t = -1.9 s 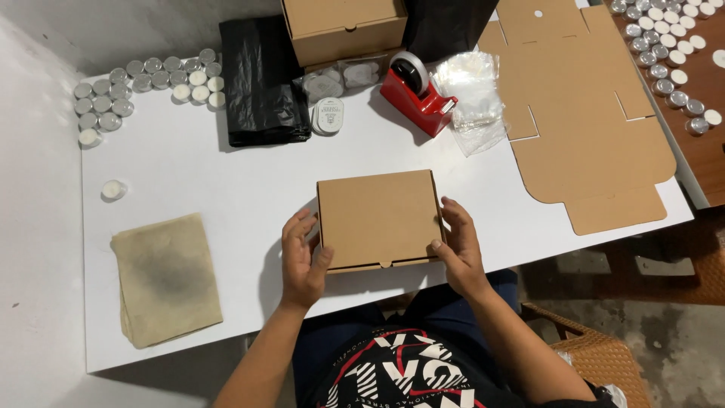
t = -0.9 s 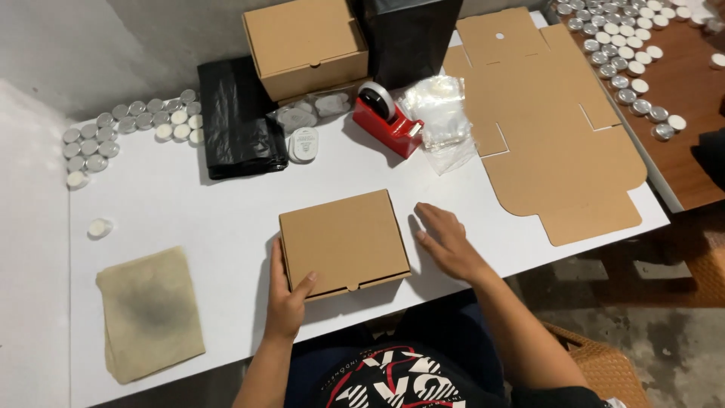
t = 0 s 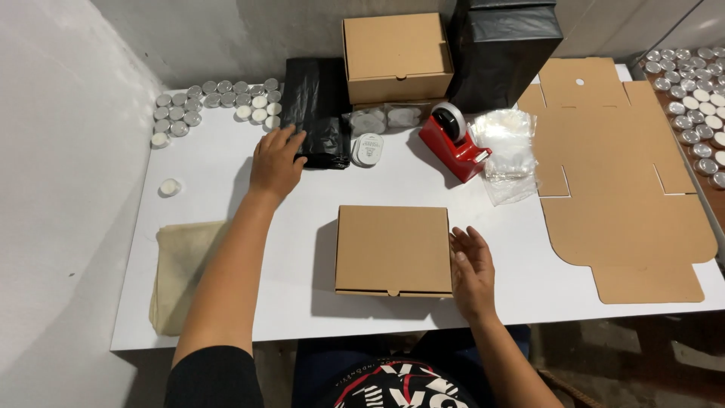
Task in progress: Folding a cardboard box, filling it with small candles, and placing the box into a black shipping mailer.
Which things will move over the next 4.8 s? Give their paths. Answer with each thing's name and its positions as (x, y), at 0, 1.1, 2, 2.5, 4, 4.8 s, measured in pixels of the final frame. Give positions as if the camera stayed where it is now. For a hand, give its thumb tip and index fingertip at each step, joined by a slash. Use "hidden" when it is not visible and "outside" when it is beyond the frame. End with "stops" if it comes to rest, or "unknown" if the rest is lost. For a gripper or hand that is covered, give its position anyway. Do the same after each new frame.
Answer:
closed brown cardboard box: (393, 250) (393, 250) (393, 250) (401, 252) (483, 330) (446, 315)
black plastic shipping mailer: (316, 116) (332, 212) (310, 212) (314, 222) (351, 218) (350, 215)
left hand: (303, 158)/(302, 136) (275, 217)/(253, 194) (275, 299)/(249, 283) (287, 298)/(259, 272) (361, 275)/(355, 281) (370, 282)/(366, 287)
right hand: (458, 254)/(468, 228) (434, 196)/(435, 191) (373, 226)/(363, 164) (437, 311)/(427, 229) (562, 407)/(541, 314) (487, 383)/(500, 319)

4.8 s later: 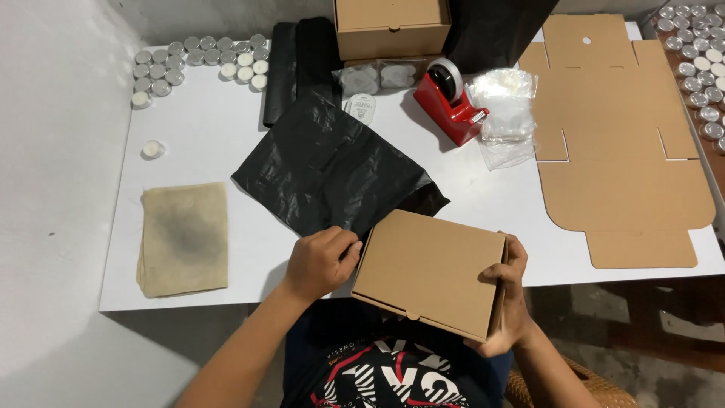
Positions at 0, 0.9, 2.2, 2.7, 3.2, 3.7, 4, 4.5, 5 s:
closed brown cardboard box: (431, 273) (441, 237) (422, 250) (399, 258) (399, 258) (399, 258) (399, 258) (399, 258) (363, 273)
black plastic shipping mailer: (334, 172) (316, 172) (322, 168) (319, 154) (320, 152) (327, 156) stops
left hand: (356, 243)/(352, 249) (361, 256)/(346, 221) (346, 227)/(349, 227) (332, 214)/(332, 218) (338, 219)/(339, 220) (329, 232)/(337, 228) (331, 242)/(337, 238) (326, 256)/(313, 243) (306, 241)/(307, 236)
right hand: (470, 340)/(485, 278) (447, 313)/(493, 263) (419, 330)/(465, 278) (460, 238)/(457, 223) (412, 184)/(409, 176) (419, 201)/(415, 196) (417, 206)/(414, 201) (410, 204)/(415, 187) (410, 227)/(410, 220)

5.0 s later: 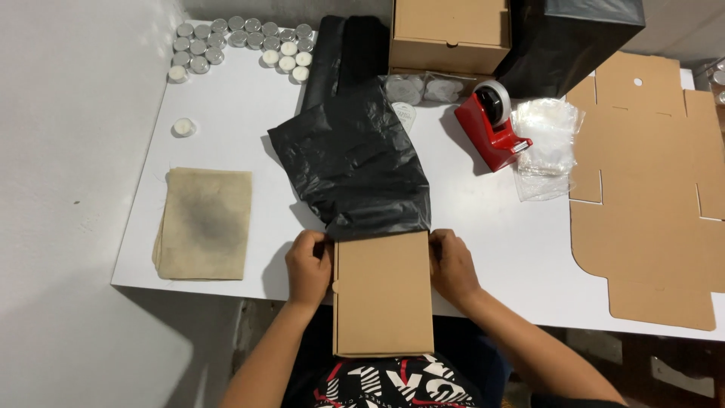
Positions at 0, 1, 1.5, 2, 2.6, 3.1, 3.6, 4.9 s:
closed brown cardboard box: (383, 290) (379, 312) (376, 347) (374, 350) (372, 284) hidden hidden hidden
black plastic shipping mailer: (355, 164) (364, 188) (371, 235) (370, 249) (378, 230) (395, 193) (394, 178) (396, 187)
left hand: (324, 245)/(327, 240) (319, 287)/(327, 287) (307, 327)/(306, 331) (338, 351)/(324, 328) (312, 283)/(301, 242) (314, 118)/(300, 100) (323, 193)/(276, 89) (316, 170)/(331, 193)
right hand: (429, 245)/(430, 239) (431, 276)/(432, 254) (428, 325)/(429, 307) (428, 348)/(420, 321) (458, 285)/(469, 257) (525, 138)/(532, 114) (460, 203)/(515, 130) (490, 189)/(478, 194)

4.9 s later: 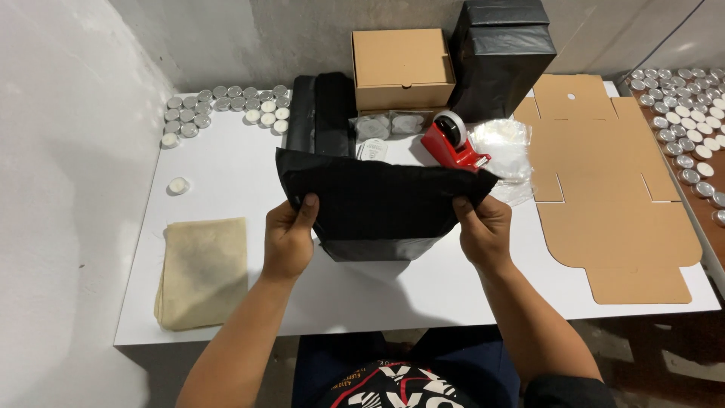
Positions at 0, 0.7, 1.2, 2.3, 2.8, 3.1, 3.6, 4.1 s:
black plastic shipping mailer: (379, 207) (380, 205) (385, 209) (386, 224) (386, 228) (386, 228) (387, 232) (393, 242)
left hand: (306, 201)/(322, 220) (302, 178)/(308, 181) (304, 171)/(301, 161) (323, 230)/(312, 194) (319, 228)/(327, 229) (337, 265)/(322, 220) (353, 270)/(339, 232) (368, 271)/(353, 253)
right hand: (463, 199)/(453, 204) (453, 174)/(457, 157) (449, 141)/(446, 117) (432, 205)/(432, 200) (434, 211)/(433, 221) (439, 229)/(438, 206) (418, 257)/(417, 214) (413, 241)/(411, 202)

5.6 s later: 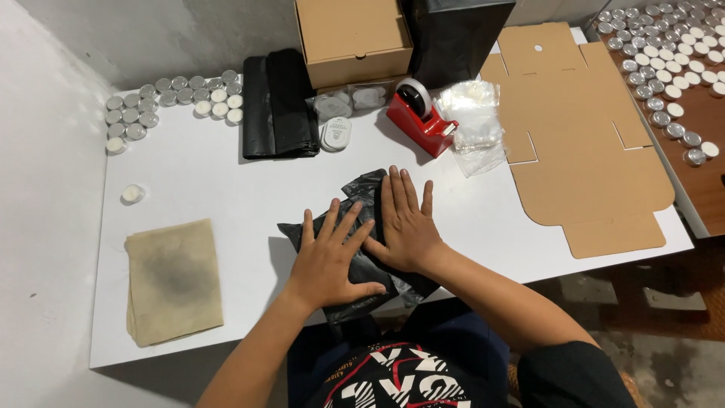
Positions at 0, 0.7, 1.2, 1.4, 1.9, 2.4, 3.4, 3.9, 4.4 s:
strip of clear tape: hidden hidden hidden (454, 136) (431, 186) (358, 230) hidden hidden (384, 237)
left hand: (387, 290)/(372, 220) (388, 284)/(371, 223) (386, 282)/(371, 223) (386, 283)/(370, 224) (384, 282)/(369, 223) (382, 293)/(363, 228) (378, 292)/(364, 225) (382, 268)/(363, 227) (377, 235)/(375, 242)
right hand: (362, 238)/(384, 181) (443, 121)/(444, 127) (464, 131)/(463, 135) (457, 134)/(453, 133) (433, 183)/(429, 183) (374, 240)/(373, 238) (412, 235)/(425, 217) (408, 266)/(418, 234) (403, 269)/(416, 245)

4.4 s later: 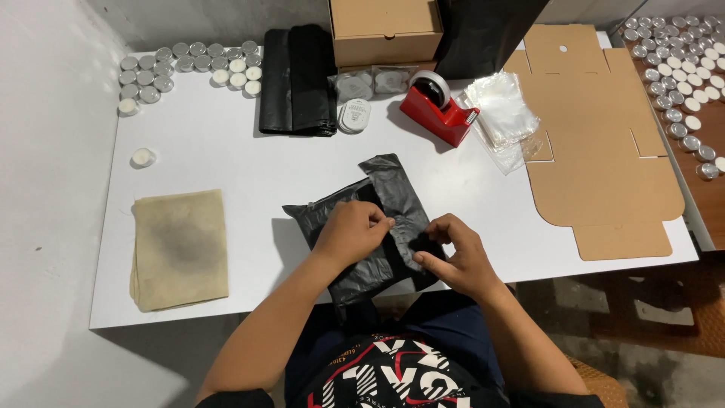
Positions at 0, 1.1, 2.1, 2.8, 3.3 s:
black plastic shipping mailer: (366, 236) (343, 238) (368, 184) (384, 217) (381, 206)
strip of clear tape: (397, 221) (370, 231) hidden hidden hidden
left hand: (390, 218)/(387, 226) (360, 232)/(348, 242) (315, 169)/(304, 151) (349, 239)/(330, 211) (348, 255)/(323, 227)
right hand: (413, 255)/(427, 233) (387, 262)/(382, 227) (419, 155)/(419, 135) (433, 242)/(446, 212) (435, 235)/(446, 208)

